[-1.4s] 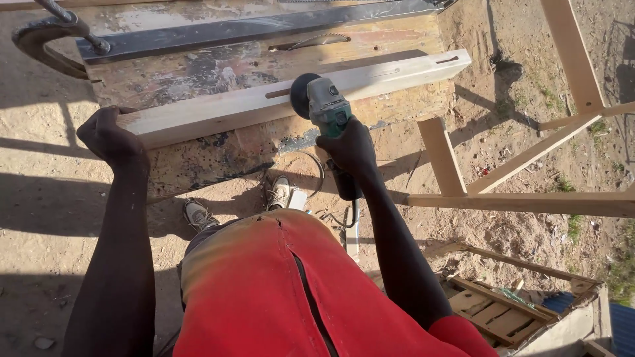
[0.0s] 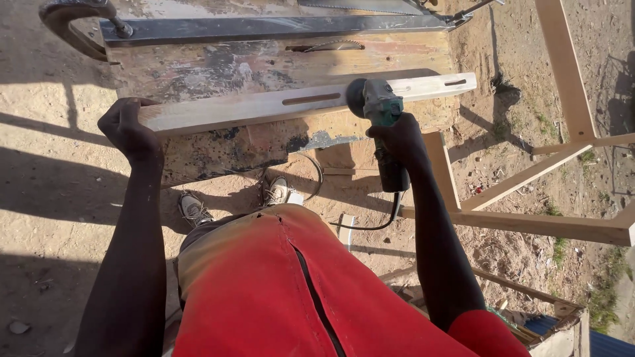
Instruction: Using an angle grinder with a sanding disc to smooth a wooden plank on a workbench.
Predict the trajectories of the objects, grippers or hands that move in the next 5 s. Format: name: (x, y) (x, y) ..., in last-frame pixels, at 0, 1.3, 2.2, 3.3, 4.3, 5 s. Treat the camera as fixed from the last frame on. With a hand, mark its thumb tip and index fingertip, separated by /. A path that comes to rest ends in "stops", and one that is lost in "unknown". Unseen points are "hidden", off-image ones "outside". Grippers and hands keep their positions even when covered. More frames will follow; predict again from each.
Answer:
teal and grey angle grinder: (384, 115) (355, 117) (300, 127) (303, 105) (364, 120) (251, 132)
pale wooden plank with slots: (313, 102) (301, 103) (311, 103) (325, 102) (321, 107) (332, 104)
left hand: (137, 105)/(156, 103) (128, 107)/(151, 107) (127, 106)/(153, 106) (165, 102)/(186, 106) (156, 106)/(178, 105) (114, 151)/(117, 148)
right hand: (369, 135)/(377, 134) (335, 143)/(357, 133) (282, 152)/(308, 137) (284, 138)/(307, 125) (349, 143)/(355, 142) (226, 163)/(259, 149)

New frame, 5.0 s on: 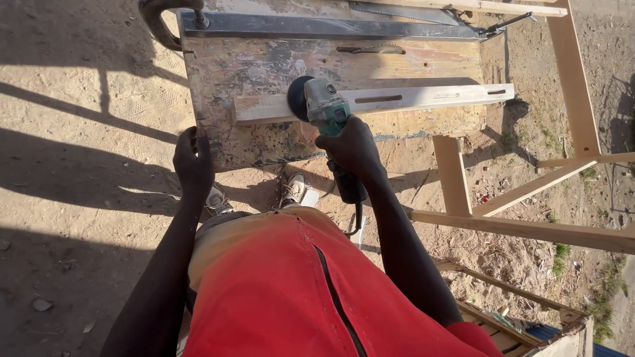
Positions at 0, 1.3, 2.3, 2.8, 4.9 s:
teal and grey angle grinder: (332, 119) (367, 112) (315, 109) (321, 112) (355, 122)
left hand: (200, 131)/(197, 129) (208, 134)/(211, 137) (202, 124)/(201, 126) (198, 124)/(197, 129) outside
right hand: (311, 145)/(333, 135) (352, 140)/(368, 131) (292, 132)/(319, 126) (301, 136)/(325, 131) (334, 150)/(355, 143)

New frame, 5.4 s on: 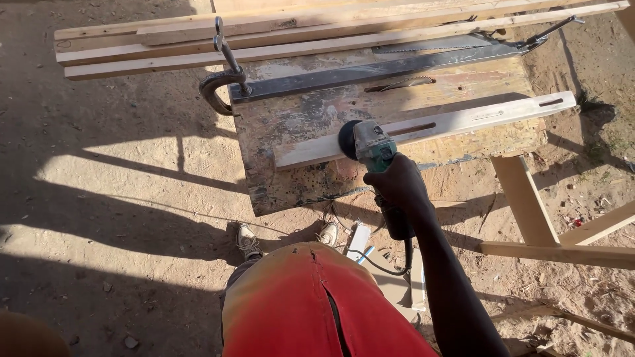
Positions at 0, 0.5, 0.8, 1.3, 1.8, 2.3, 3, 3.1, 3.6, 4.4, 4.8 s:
teal and grey angle grinder: (379, 158) (373, 158) (322, 163) (412, 157) (401, 168) (376, 165) (392, 158) (362, 162) (313, 162) (298, 165) (311, 159)
pale wooden plank with slots: (425, 128) (425, 128) (425, 128) (425, 128) (420, 133) (418, 129) (418, 130) (410, 133) stops
right hand: (358, 186)/(379, 178) (353, 187)/(372, 177) (302, 188)/(329, 176) (387, 177)/(410, 172) (379, 186)/(398, 182) (358, 184)/(377, 175) (371, 180)/(394, 173) (345, 186)/(366, 178) (291, 190)/(320, 176) (272, 190)/(307, 181) (283, 183)/(320, 175)

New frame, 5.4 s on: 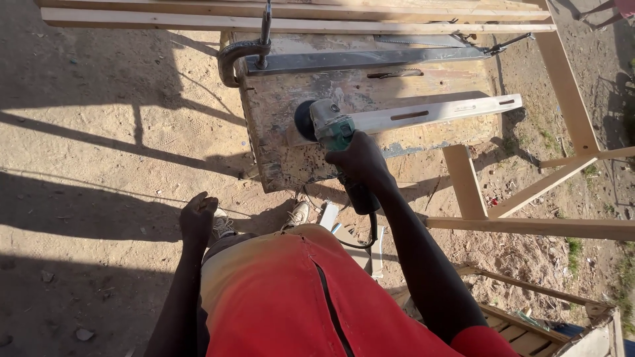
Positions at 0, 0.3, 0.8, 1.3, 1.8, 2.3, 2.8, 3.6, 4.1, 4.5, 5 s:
teal and grey angle grinder: (337, 136) (351, 131) (344, 147) (361, 158) (435, 146) (459, 128) (438, 122) (450, 117) (395, 123) (405, 127) (358, 125)
pale wooden plank with slots: (408, 116) (408, 116) (408, 116) (408, 116) (390, 120) (405, 111) (429, 101) (408, 108) (420, 107) (417, 108) (412, 109)
left hand: (216, 200)/(207, 194) (211, 197)/(202, 192) (213, 195)/(205, 190) (220, 186)/(211, 178) (324, 143)/(307, 112) (331, 125)/(313, 109) (335, 115)/(312, 101) (338, 118)/(316, 103) (326, 128)/(299, 106) (319, 129)/(293, 109) (315, 134)/(293, 109)
right hand: (319, 160)/(344, 151) (329, 154)/(355, 146) (324, 171)/(349, 159) (338, 175)/(361, 167) (419, 155)/(429, 156) (443, 141)/(450, 138) (425, 139)/(432, 133) (436, 134)/(444, 126) (381, 145)/(392, 135) (387, 147)/(403, 139) (342, 148)/(359, 135)

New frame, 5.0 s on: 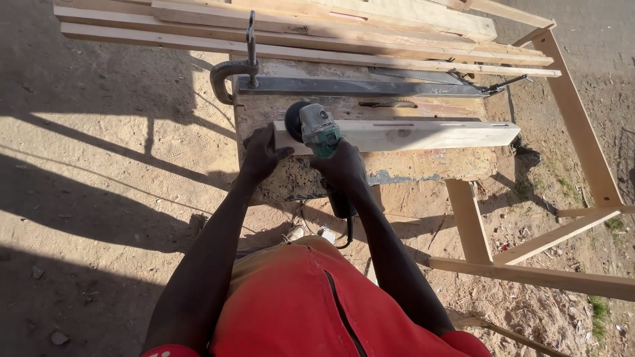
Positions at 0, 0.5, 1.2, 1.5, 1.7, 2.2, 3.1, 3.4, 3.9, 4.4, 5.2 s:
teal and grey angle grinder: (324, 142) (312, 141) (364, 146) (359, 145) (332, 144) (376, 159) (358, 171) (310, 181) (387, 165) (315, 181) (501, 161)
pale wooden plank with slots: (395, 136) (392, 136) (393, 135) (393, 137) (393, 138) (397, 141) (400, 143) (400, 143) (400, 143) (400, 143) (408, 143)
left hand: (293, 151)/(274, 126) (293, 151)/(277, 139) (291, 149)/(272, 126) (292, 154)/(274, 127) (292, 154)/(276, 127) (287, 155)/(274, 128) (186, 219)/(169, 200) (197, 213)/(179, 198) (189, 219)/(169, 209) (200, 211)/(185, 198) (372, 161)/(365, 129)
right hand: (304, 162)/(327, 153) (293, 163)/(317, 152) (341, 163)/(363, 160) (332, 162)/(356, 160) (311, 162)/(334, 156) (352, 177)/(373, 176) (338, 188)/(358, 183) (295, 196)/(315, 189) (368, 177)/(386, 176) (300, 192)/(320, 184) (482, 171)/(491, 173)

